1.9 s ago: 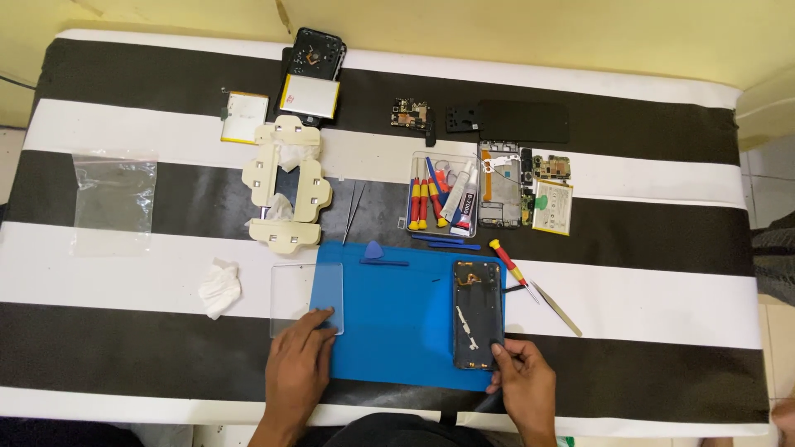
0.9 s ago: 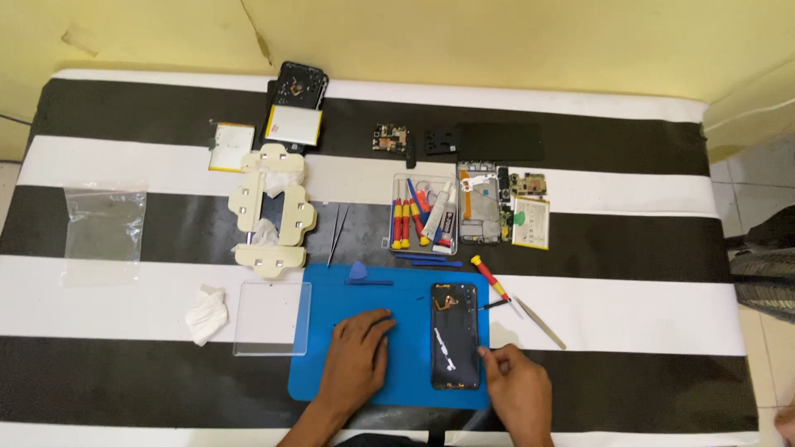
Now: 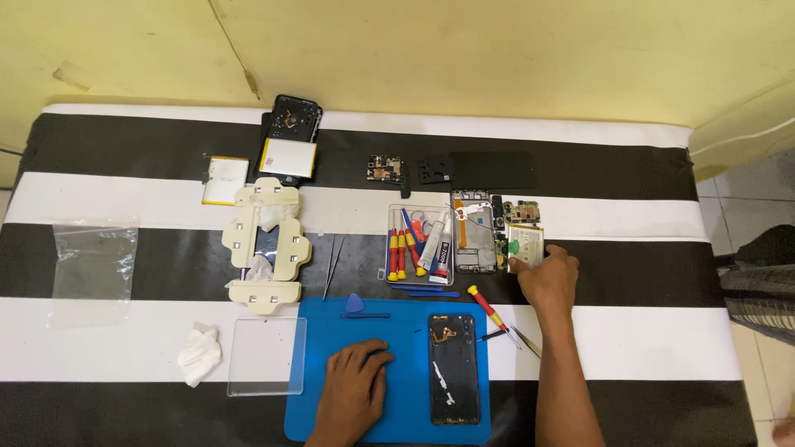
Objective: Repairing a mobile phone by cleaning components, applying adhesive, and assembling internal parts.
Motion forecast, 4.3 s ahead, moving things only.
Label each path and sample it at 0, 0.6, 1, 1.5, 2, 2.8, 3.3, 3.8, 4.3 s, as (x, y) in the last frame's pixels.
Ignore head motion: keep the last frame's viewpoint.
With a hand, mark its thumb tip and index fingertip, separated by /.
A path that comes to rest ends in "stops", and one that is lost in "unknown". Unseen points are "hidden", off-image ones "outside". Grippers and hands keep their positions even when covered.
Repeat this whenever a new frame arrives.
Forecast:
phone frame with orange flex cable: (473, 232) (473, 232) (473, 232) (473, 230) (480, 234) (387, 371) (390, 377) stops
small white metal bracket: (470, 211) (470, 211) (470, 211) (469, 207) (475, 211) (381, 349) (381, 359) (391, 362) (408, 317)
left hand: (385, 370)/(392, 356) (386, 367)/(392, 355) (386, 368)/(393, 356) (386, 369)/(394, 356) (384, 368)/(392, 356) (352, 389)/(355, 361) (362, 395)/(361, 369) (385, 368)/(380, 359) (397, 321)/(398, 316)
right hand: (512, 261)/(545, 251) (525, 249)/(537, 249) (488, 243)/(495, 246) (490, 243)/(494, 247) (502, 246)/(499, 238) (409, 393)/(411, 379) (458, 414)/(462, 406) (485, 418)/(485, 411) (485, 421)/(484, 414)

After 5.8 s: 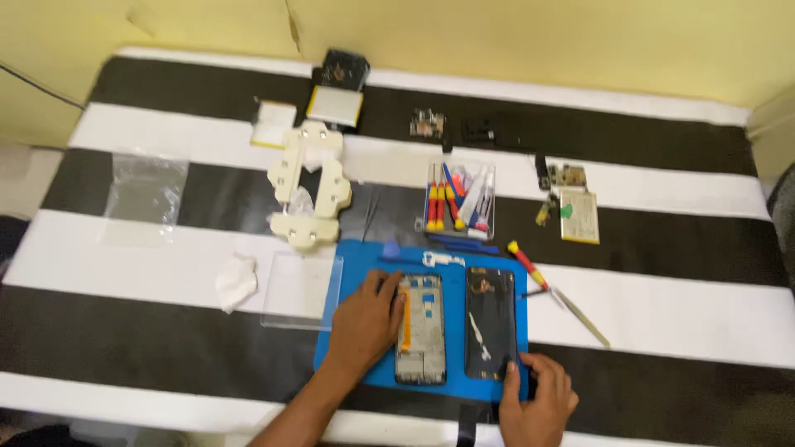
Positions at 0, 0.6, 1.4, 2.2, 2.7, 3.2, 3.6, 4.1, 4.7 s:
black phone back cover: (491, 323) (486, 323) (474, 332) stops
phone battery with green tab: (579, 217) (579, 217) (579, 217) (576, 220) (576, 218) (577, 227) (575, 226) (574, 238) (574, 238)
left hand: (404, 294)/(400, 272) (403, 293)/(401, 272) (407, 296)/(405, 274) (404, 243)/(406, 226) (410, 253)/(414, 238) (408, 256)/(414, 242) (409, 258)/(414, 243) stops
right hand: (512, 366)/(522, 358) (510, 365)/(518, 356) (499, 374)/(504, 379) (574, 223)/(607, 212) (571, 231)/(603, 215) (569, 241)/(601, 225) (559, 239)/(602, 220) (577, 228)/(600, 206) (571, 198)/(567, 166)

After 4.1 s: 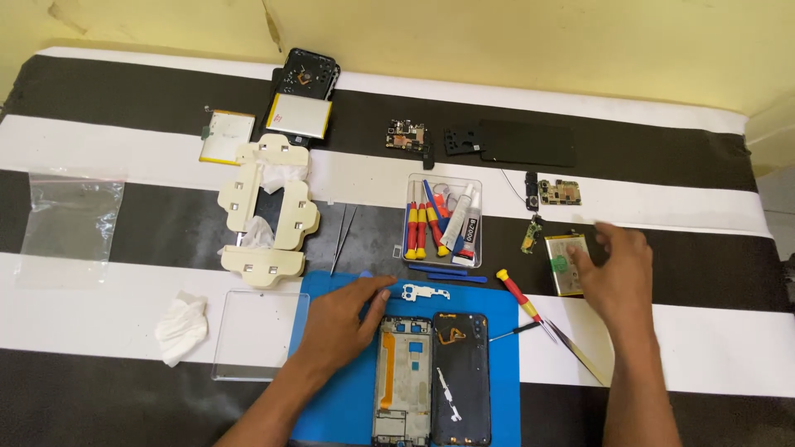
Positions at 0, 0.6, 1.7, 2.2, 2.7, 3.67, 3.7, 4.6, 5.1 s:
phone frame with orange flex cable: (404, 381) (404, 381) (404, 381) (404, 381) (402, 384) (398, 381) (398, 381) (402, 378) (387, 393)
green phone motherboard: (560, 192) (559, 198) (460, 325) (450, 326) (470, 314) (477, 305) (478, 305) (490, 298) (491, 297)
left hand: (386, 296)/(393, 279) (391, 300)/(397, 282) (386, 299)/(395, 282) (388, 303)/(397, 288) (392, 371)/(419, 374) (404, 355)/(428, 356) (405, 356)/(430, 357) (412, 349)/(437, 346) (386, 370)/(405, 361)
right hand: (572, 251)/(596, 226) (565, 216)/(560, 180) (471, 349)/(469, 283) (451, 350)/(449, 292) (471, 336)/(472, 288) (476, 329)/(483, 275) (476, 328)/(484, 275) (487, 321)/(499, 269) (487, 322)/(500, 268)

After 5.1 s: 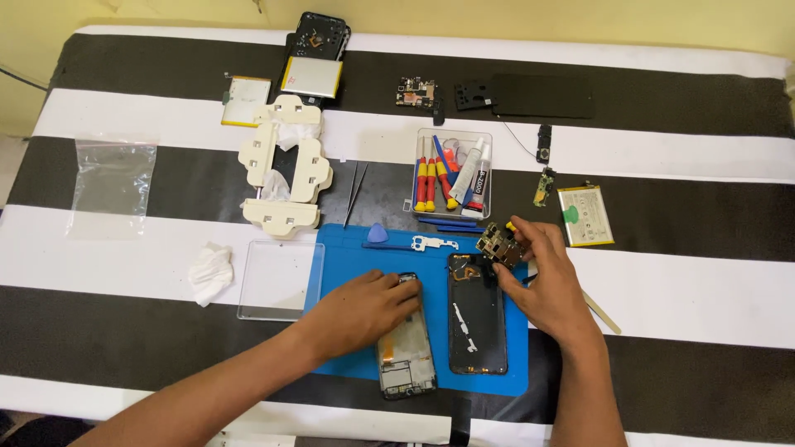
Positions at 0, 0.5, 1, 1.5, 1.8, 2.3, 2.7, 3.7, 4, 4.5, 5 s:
phone frame with orange flex cable: (402, 338) (390, 351) (387, 350) (410, 333) (409, 327) (419, 295) (425, 296) (425, 308) stops
green phone motherboard: (502, 245) (501, 247) (502, 247) (495, 247) (480, 256) (480, 254) (467, 263) (443, 270) (440, 267) (438, 268) (458, 259)
left hand: (400, 315)/(419, 307) (391, 333)/(407, 325) (379, 333)/(389, 321) (387, 330)/(392, 313) (391, 333)/(395, 307) (402, 299)/(426, 265) (414, 285)/(427, 264) (424, 290)/(433, 270) stops
right hand: (498, 270)/(511, 216) (497, 271)/(511, 218) (499, 269)/(512, 217) (493, 270)/(505, 219) (478, 279)/(488, 227) (479, 280)/(492, 227) (466, 289)/(477, 235) (448, 296)/(456, 245) (446, 296)/(454, 244) (444, 294)/(452, 245) (461, 285)/(478, 234)

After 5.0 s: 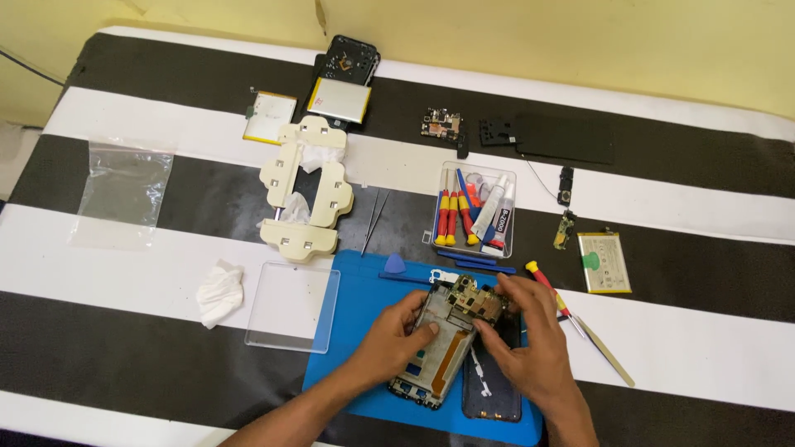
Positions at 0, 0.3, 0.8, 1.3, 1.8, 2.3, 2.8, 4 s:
green phone motherboard: (477, 299) (459, 306) (455, 305) (453, 305) (454, 306) (453, 314) (452, 315) (452, 328)
left hand: (438, 325)/(446, 308) (439, 326)/(447, 308) (436, 322)/(444, 302) (440, 317)/(448, 303) (439, 318)/(445, 310) (439, 326)/(441, 321) (438, 326)/(431, 328) (440, 341)/(438, 334)
right hand: (478, 326)/(499, 276) (464, 330)/(482, 282) (485, 317)/(488, 282) (480, 320)/(478, 291) (476, 320)/(476, 293) (489, 320)/(484, 302) (489, 319)/(481, 300) (482, 328)/(476, 317)

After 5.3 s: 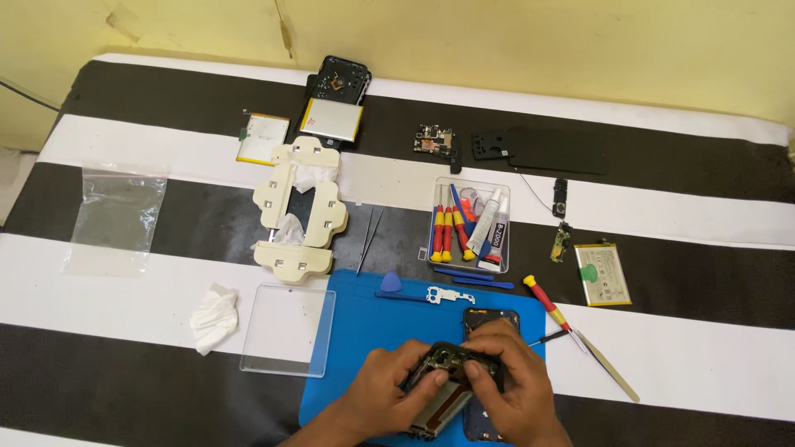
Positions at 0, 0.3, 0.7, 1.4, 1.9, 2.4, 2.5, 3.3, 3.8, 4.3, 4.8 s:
phone frame with orange flex cable: (443, 389) (438, 388) (433, 384) (427, 380) (430, 381) stops
green phone motherboard: (456, 364) (455, 351) (449, 341) (443, 337) (445, 338) (449, 335) (449, 337) (445, 336) (444, 337) (446, 342) (448, 350)
left hand: (442, 375)/(443, 360) (437, 360)/(439, 354) (442, 357)/(440, 343) (436, 350)/(431, 345) (434, 345)/(431, 347) (421, 354)/(440, 338) (413, 362)/(443, 337) (426, 340)/(433, 346) (423, 339)/(430, 347) (427, 348)/(424, 360) (437, 356)/(428, 360)
right hand: (468, 362)/(463, 349) (465, 359)/(461, 334) (471, 348)/(458, 323) (467, 348)/(461, 330) (468, 347)/(462, 326) (467, 341)/(464, 325) (468, 339)/(462, 327) (465, 341)/(460, 326) (461, 343)/(458, 328) (460, 352)/(459, 334) (455, 353)/(456, 344)

